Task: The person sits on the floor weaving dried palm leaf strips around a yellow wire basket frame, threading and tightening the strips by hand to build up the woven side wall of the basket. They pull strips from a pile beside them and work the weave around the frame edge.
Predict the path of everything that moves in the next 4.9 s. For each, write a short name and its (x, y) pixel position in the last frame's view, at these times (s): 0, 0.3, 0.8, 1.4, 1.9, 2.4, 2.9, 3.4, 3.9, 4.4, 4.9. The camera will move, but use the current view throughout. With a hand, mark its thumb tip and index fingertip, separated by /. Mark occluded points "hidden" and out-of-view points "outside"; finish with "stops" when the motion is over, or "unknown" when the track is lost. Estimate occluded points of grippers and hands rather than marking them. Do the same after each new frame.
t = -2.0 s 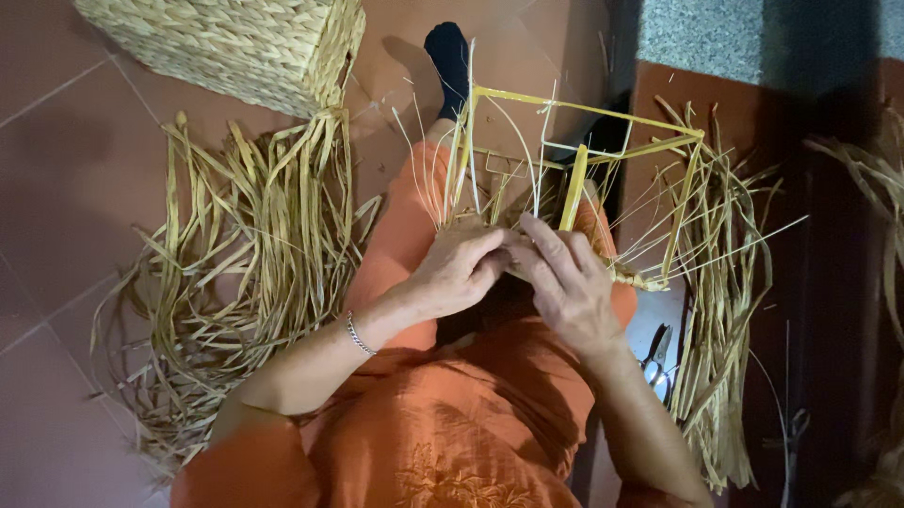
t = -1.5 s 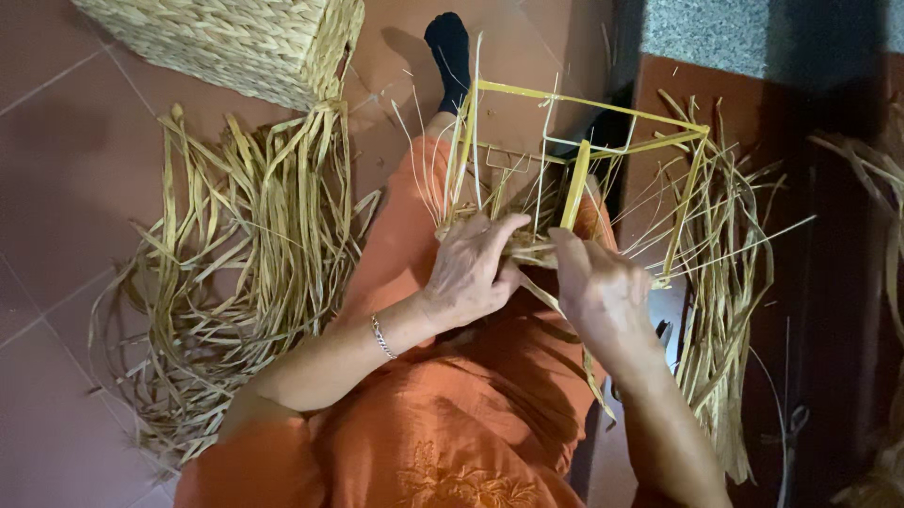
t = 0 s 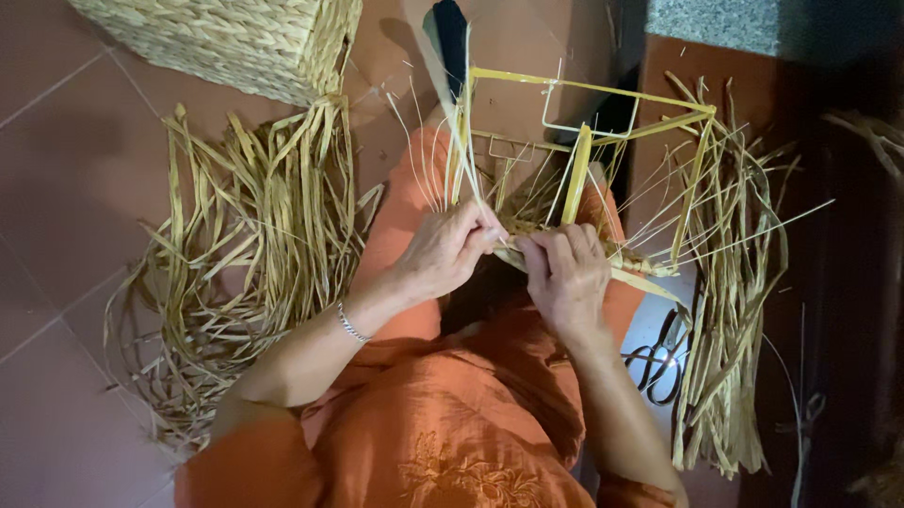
yellow wire basket frame with partly woven base: (576, 175) (575, 177) (568, 193) (545, 193) (543, 192) (564, 186) (580, 181) (578, 181) stops
long dried palm leaf strip: hidden hidden hidden hidden (731, 385) (606, 364) (405, 331) (486, 295) (563, 261) (570, 291) (601, 207)
left hand: (494, 228)/(490, 225) (501, 209)/(500, 195) (499, 240)/(496, 243) (477, 258)/(484, 223) (472, 256)/(479, 227) (498, 247)/(499, 238) (502, 264)/(496, 257) (504, 242)/(501, 233) (507, 236)/(510, 191) (502, 251)/(517, 252) (519, 242)/(509, 243)
right hand: (522, 239)/(537, 239) (520, 246)/(537, 249) (518, 256)/(530, 270) (700, 351)/(694, 357) (701, 413)/(711, 411) (729, 333)/(735, 329) (529, 254)/(542, 249) (517, 257)/(528, 253) (535, 289)/(552, 278) (577, 314)/(582, 293) (694, 249)/(731, 242)

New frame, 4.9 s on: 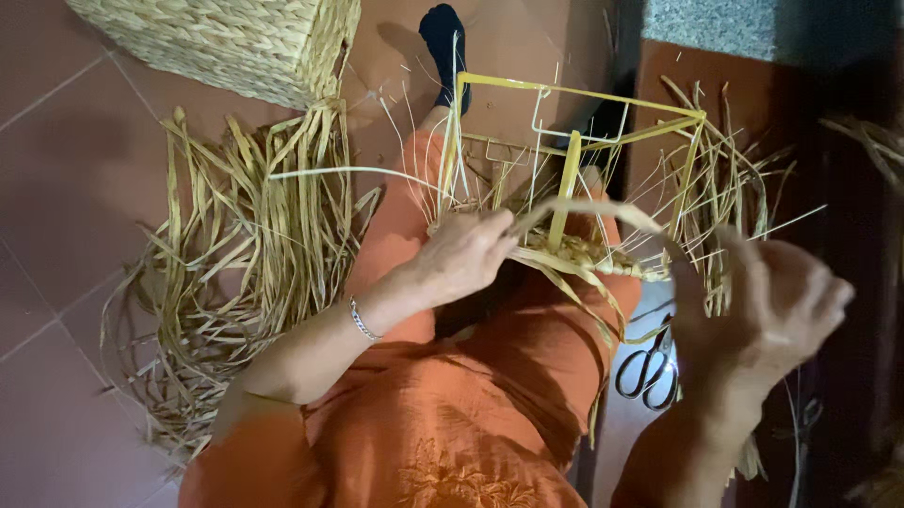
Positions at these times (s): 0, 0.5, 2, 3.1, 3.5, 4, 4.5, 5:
long dried palm leaf strip: (593, 207) (576, 168) (557, 291) (579, 261) (584, 263) (652, 270) (710, 165) (621, 72)
left hand: (513, 243)/(502, 244) (506, 218)/(500, 192) (532, 236)/(520, 234) (528, 232)/(522, 219) (556, 269)/(556, 248) (544, 253)/(547, 249) (557, 242)/(554, 214) (534, 224)/(535, 202)
right hand: (685, 249)/(721, 242) (545, 222)/(551, 193) (546, 264)/(563, 271) (596, 246)/(606, 242) (599, 251)/(612, 244) (691, 351)/(700, 340) (824, 196)/(854, 185) (593, 173)/(588, 167)

